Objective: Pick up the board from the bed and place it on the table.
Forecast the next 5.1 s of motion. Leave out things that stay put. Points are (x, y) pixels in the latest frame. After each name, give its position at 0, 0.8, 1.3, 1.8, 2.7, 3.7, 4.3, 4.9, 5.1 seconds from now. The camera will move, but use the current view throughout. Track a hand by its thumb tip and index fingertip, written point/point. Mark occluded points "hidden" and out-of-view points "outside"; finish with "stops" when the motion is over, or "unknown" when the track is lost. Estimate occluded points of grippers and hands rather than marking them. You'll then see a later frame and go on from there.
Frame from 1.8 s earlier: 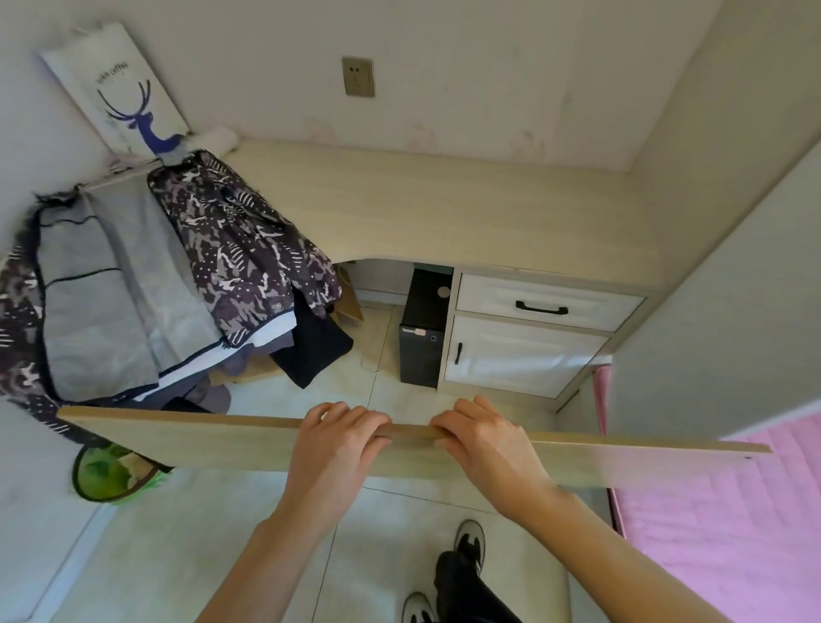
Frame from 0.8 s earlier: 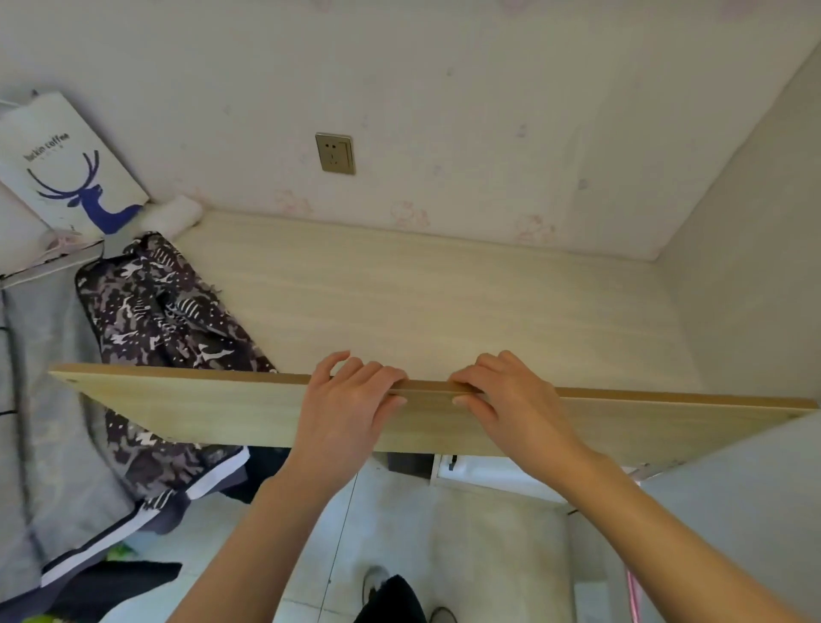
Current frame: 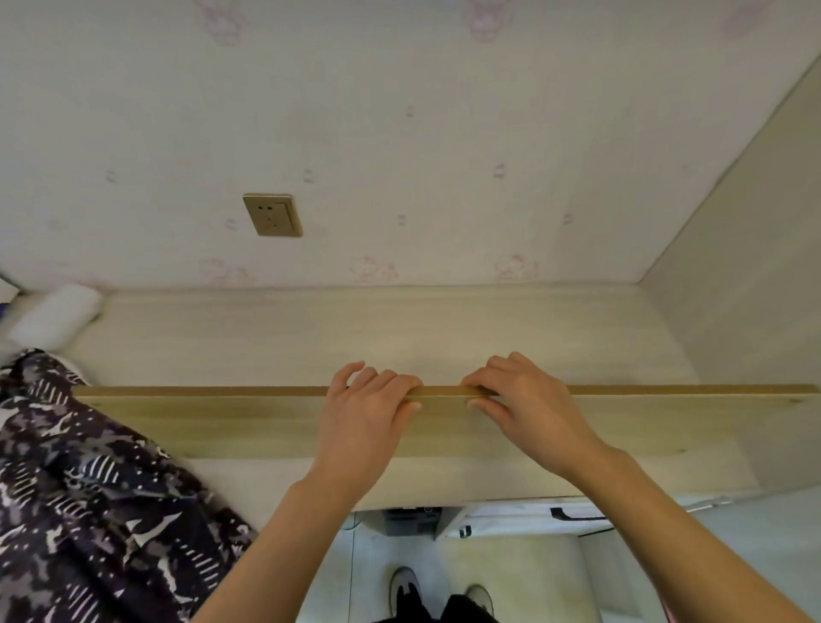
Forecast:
long wooden board: (439, 421) (451, 397) (445, 377) (434, 386) (431, 393) (425, 391) (412, 387) stops
left hand: (414, 397)/(415, 389) (418, 378)/(418, 364) (396, 375)/(384, 331) (401, 394)/(385, 365) (394, 395)/(381, 371) (361, 418)/(350, 390) (355, 411)/(344, 381) (362, 440)/(354, 416) (380, 456)/(375, 432)
right hand: (468, 395)/(457, 384) (466, 365)/(460, 358) (450, 336)/(449, 321) (437, 352)/(442, 328) (442, 355)/(438, 341) (470, 415)/(476, 390) (460, 406)/(469, 379) (473, 441)/(485, 414) (490, 472)/(502, 441)

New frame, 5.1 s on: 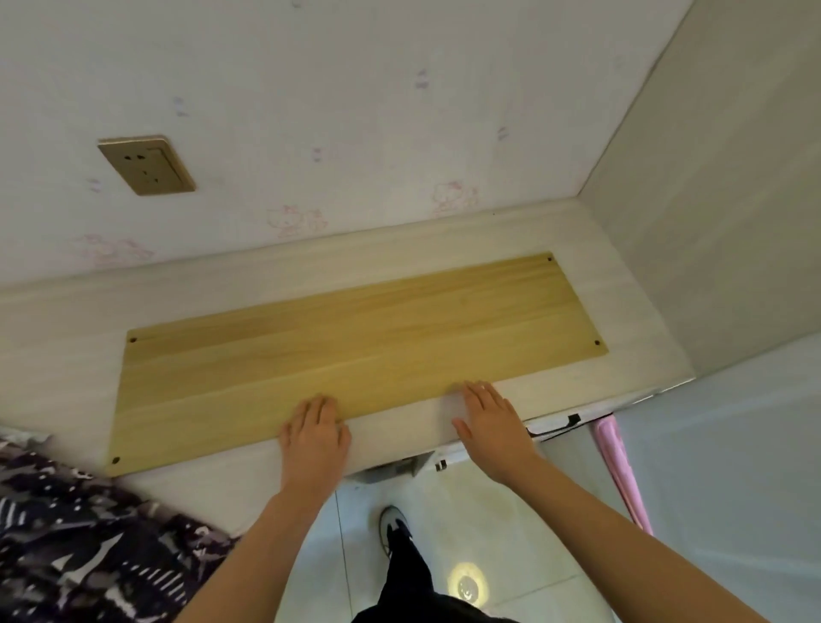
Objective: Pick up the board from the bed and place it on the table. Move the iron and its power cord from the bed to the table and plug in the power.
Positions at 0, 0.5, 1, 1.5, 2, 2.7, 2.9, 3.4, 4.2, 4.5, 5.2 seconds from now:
left hand: (341, 423)/(331, 399) (464, 557)/(459, 522) outside outside outside outside outside outside outside outside outside
right hand: (457, 415)/(465, 382) (567, 594)/(572, 541) outside outside outside outside outside outside outside outside outside

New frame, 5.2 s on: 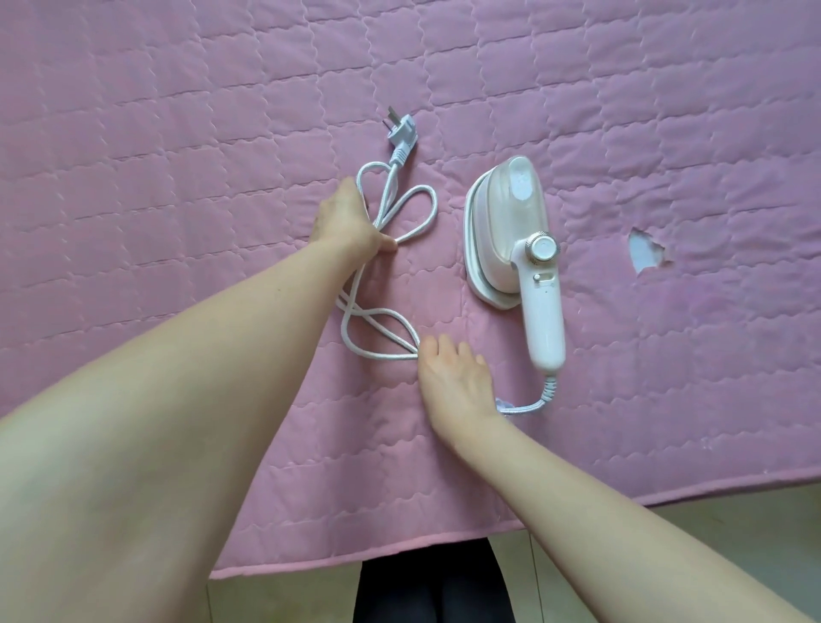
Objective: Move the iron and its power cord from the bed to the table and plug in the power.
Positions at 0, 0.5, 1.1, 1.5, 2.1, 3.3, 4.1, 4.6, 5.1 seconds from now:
small white handheld iron: (526, 247) (526, 247) (526, 247) (526, 247) (524, 238) (517, 245) (598, 177) hidden hidden
white iron resting base: (482, 247) (482, 247) (482, 247) (482, 247) (482, 247) (480, 277) outside hidden hidden
white power cord with plug: (382, 270) (366, 312) (392, 368) (388, 361) (436, 317) (461, 320) outside hidden hidden
left hand: (400, 242)/(362, 206) (350, 283)/(367, 271) (412, 360)/(402, 354) (404, 345)/(382, 354) (437, 276)/(439, 286) (456, 284)/(457, 303) outside unknown
right hand: (445, 378)/(434, 378) (462, 385)/(434, 366) (445, 346)/(440, 333) (460, 347)/(448, 338) (540, 304)/(538, 253) (539, 314)/(566, 310) unknown

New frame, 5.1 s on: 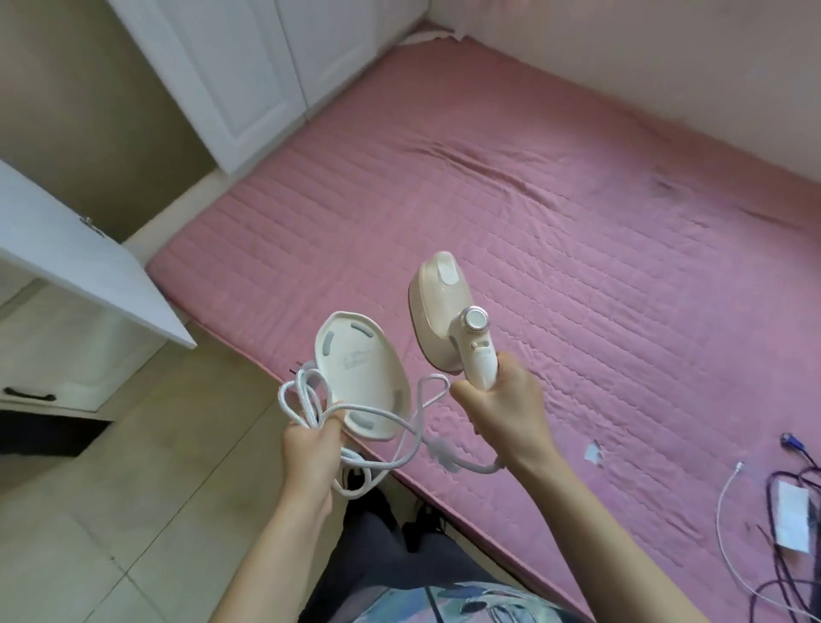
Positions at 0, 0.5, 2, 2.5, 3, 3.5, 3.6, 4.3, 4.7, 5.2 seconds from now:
small white handheld iron: (455, 319) (304, 358) outside outside outside outside outside outside outside outside
white iron resting base: (362, 375) (260, 476) outside outside outside outside outside outside outside outside
white power cord with plug: (355, 428) (253, 546) outside outside outside outside outside outside outside outside
left hand: (341, 410)/(336, 423) (235, 517)/(232, 545) outside outside outside outside outside outside outside outside
right hand: (459, 386)/(470, 382) (319, 439)/(341, 431) outside outside outside outside outside outside outside outside

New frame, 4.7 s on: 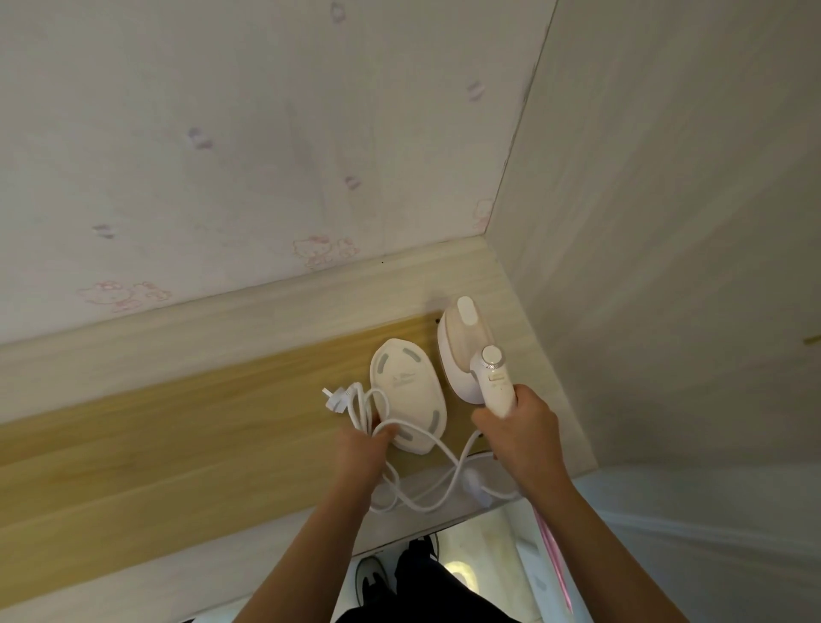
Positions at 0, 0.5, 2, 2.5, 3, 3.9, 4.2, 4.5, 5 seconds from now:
small white handheld iron: (476, 355) (447, 364) (419, 386) (437, 386) stops
white power cord with plug: (400, 450) (359, 472) (281, 493) (201, 490) (130, 487) (84, 479) (75, 488) (48, 476) (65, 459)
left hand: (394, 425)/(392, 430) (345, 448)/(345, 448) (262, 463)/(267, 460) (171, 447)/(176, 434) (98, 448)/(89, 442) outside (12, 456)/outside outside outside
right hand: (472, 413)/(493, 396) (446, 425)/(461, 422) (407, 454)/(436, 443) (321, 454)/(323, 459) (210, 525)/(197, 516) (276, 441)/(294, 451) (130, 500)/(147, 489) (67, 453)/(79, 440) (174, 425)/(163, 443)

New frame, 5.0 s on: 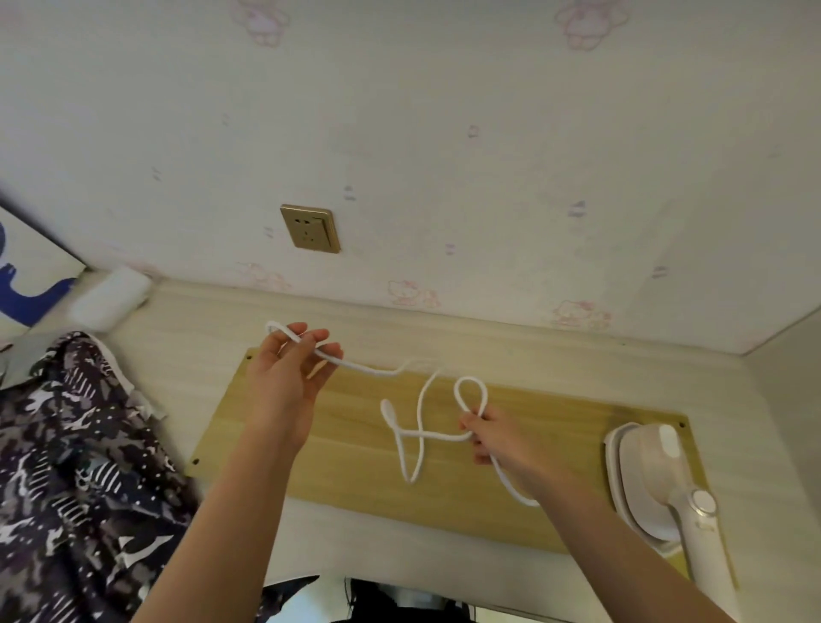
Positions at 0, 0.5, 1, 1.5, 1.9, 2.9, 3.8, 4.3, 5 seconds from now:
white power cord with plug: (417, 411) (386, 389) (353, 384) (327, 382) (317, 381) (317, 380) (333, 368) (330, 363) (340, 370)
left hand: (316, 337)/(309, 327) (263, 335)/(270, 323) (242, 323)/(251, 312) (255, 336)/(265, 329) (237, 334)/(249, 312) (276, 282)/(274, 276) (294, 259)/(299, 250) (293, 249)/(301, 246) (295, 247)/(304, 252)
right hand: (464, 417)/(459, 429) (474, 401)/(469, 414) (399, 352)/(404, 358) (302, 295)/(283, 310) (301, 279)/(299, 275) (276, 278)/(290, 264) (301, 252)/(310, 244) (302, 244)/(308, 239) (302, 241)/(309, 239)

